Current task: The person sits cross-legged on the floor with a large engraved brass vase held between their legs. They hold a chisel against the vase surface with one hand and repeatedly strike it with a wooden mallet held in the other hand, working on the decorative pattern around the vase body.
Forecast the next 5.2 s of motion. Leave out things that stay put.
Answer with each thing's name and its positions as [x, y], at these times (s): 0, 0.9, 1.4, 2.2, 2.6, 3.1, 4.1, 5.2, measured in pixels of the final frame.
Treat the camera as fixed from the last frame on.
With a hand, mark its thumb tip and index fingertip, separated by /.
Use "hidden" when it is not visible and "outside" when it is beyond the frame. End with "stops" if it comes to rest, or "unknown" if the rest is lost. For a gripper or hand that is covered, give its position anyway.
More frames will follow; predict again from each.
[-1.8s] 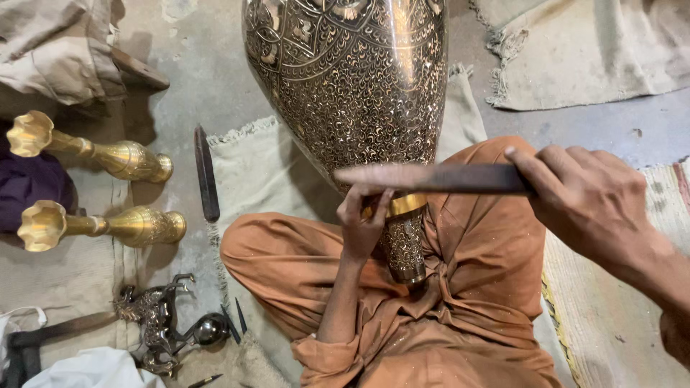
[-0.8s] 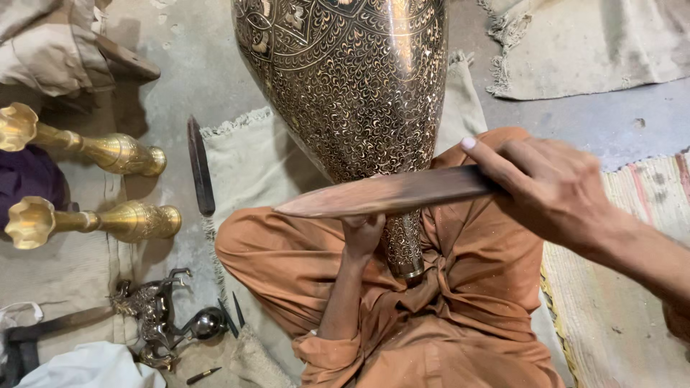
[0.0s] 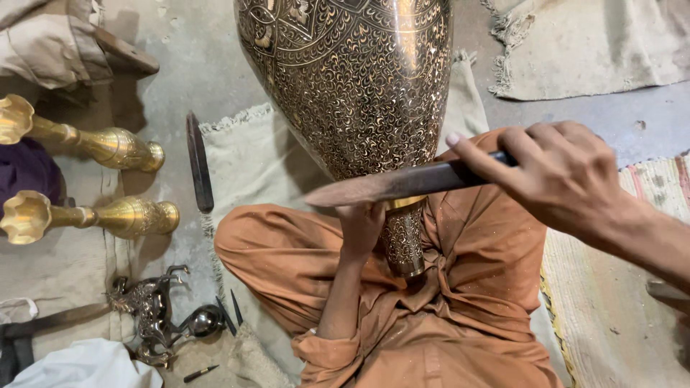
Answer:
wooden mallet stick: [433, 178] [437, 173] [423, 177] [422, 172] [410, 167] [430, 177] [447, 167] [437, 161]
left hand: [386, 191]/[382, 183] [387, 190]/[387, 185] [387, 188]/[383, 182] [383, 188]/[382, 182] [384, 187]/[376, 170] [384, 190]/[379, 182] [380, 190]/[375, 186] [380, 192]/[372, 183]
right hand: [493, 154]/[452, 139] [506, 149]/[465, 133] [496, 162]/[477, 126] [503, 172]/[471, 124] [494, 167]/[465, 123] [495, 152]/[443, 139] [484, 148]/[434, 134] [477, 141]/[428, 133]

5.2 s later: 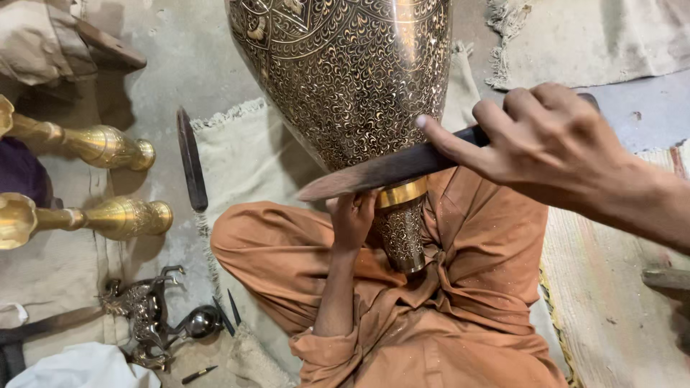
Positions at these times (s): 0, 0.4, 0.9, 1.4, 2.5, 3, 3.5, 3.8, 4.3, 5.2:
wooden mallet stick: [437, 155] [428, 150] [419, 162] [381, 158] [419, 158] [429, 159] [347, 168] [423, 158] [343, 155] [373, 182]
right hand: [476, 135]/[427, 127] [478, 140]/[432, 112] [477, 136]/[425, 126] [472, 151]/[431, 103] [481, 132]/[425, 122] [469, 129]/[416, 122] [456, 154]/[409, 106] [459, 130]/[397, 128] [438, 147]/[403, 99] [444, 143]/[404, 123]

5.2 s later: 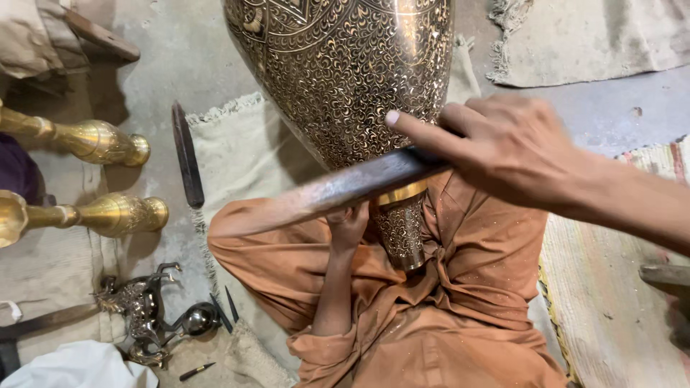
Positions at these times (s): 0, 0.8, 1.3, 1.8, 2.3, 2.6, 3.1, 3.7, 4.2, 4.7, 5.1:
wooden mallet stick: [372, 178] [402, 173] [439, 144] [531, 123] [547, 117] [487, 151] [463, 166] [477, 156] [449, 161] [472, 135] [445, 163]
small engraving chisel: hidden hidden [314, 199] [325, 189] [371, 173] [370, 176] [373, 174] [377, 172] stops
left hand: [373, 182]/[365, 171] [369, 187]/[365, 170] [332, 184]/[326, 182] [343, 190]/[331, 187] [386, 179]/[379, 166] [387, 174]/[380, 165] [374, 173]/[371, 165] [385, 172]/[382, 166] stops
right hand: [444, 138]/[403, 118] [449, 141]/[407, 132] [504, 147]/[488, 111] [500, 187]/[508, 165] [527, 198]/[545, 145] [561, 180]/[546, 145] [541, 174]/[510, 146] [558, 157]/[546, 134] [535, 165]/[495, 149] [528, 160]/[550, 118] [528, 158]/[485, 138]

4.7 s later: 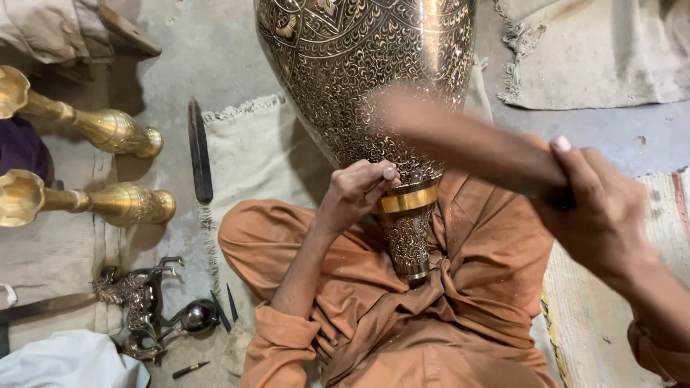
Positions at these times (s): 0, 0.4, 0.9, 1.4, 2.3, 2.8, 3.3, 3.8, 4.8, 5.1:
wooden mallet stick: [485, 151] [455, 176] [452, 156] [452, 169] [449, 169] [450, 174] [449, 170] [515, 148] [481, 163] [460, 173]
right hand: [538, 179]/[564, 139] [537, 178]/[497, 155] [519, 174]/[521, 141] [519, 174]/[498, 147] [515, 174]/[514, 149] [522, 183]/[498, 155] [525, 174]/[493, 151] [525, 179]/[570, 134] [559, 170]/[544, 145] [520, 182]/[524, 154]

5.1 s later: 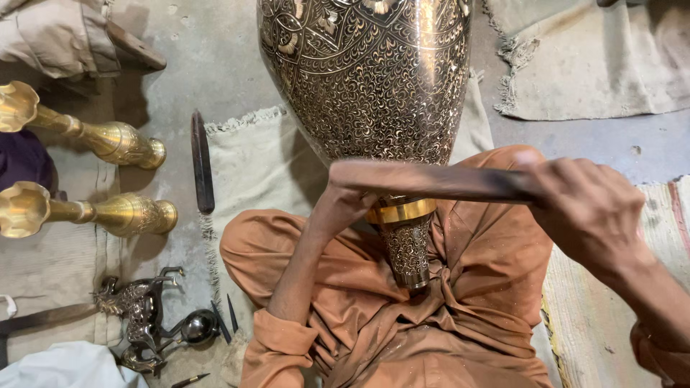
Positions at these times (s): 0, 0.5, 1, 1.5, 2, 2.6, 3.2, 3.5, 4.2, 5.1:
wooden mallet stick: [458, 182] [501, 149] [472, 160] [452, 170] [443, 170] [450, 166] [442, 169] [438, 170] [441, 163] [431, 175]
right hand: [518, 191]/[521, 164] [524, 182]/[540, 143] [511, 185]/[535, 141] [528, 170]/[528, 136] [515, 172]/[486, 144] [520, 171]/[506, 144] [511, 168]/[481, 143] [505, 174]/[506, 134] [516, 168]/[495, 146] [508, 183]/[509, 143]

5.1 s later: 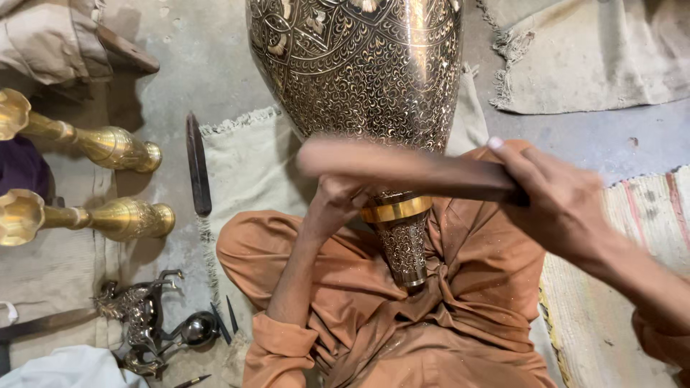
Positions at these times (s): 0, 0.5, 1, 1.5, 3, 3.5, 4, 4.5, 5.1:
wooden mallet stick: [426, 172] [450, 170] [511, 135] [519, 143] [617, 128] [446, 167] [437, 175] [438, 172] [429, 181]
left hand: [371, 189]/[375, 181] [378, 186]/[376, 180] [389, 182]/[383, 168] [391, 179]/[385, 169] [384, 182]/[384, 166] [387, 182]/[389, 171] [379, 183]/[387, 165] [382, 183]/[391, 167] [384, 183]/[395, 171]
right hand: [503, 179]/[502, 139] [512, 191]/[500, 157] [513, 229]/[517, 195] [539, 171]/[568, 143] [510, 160]/[504, 130] [508, 173]/[527, 133] [502, 173]/[503, 157] [516, 180]/[507, 164] [502, 185]/[489, 157]

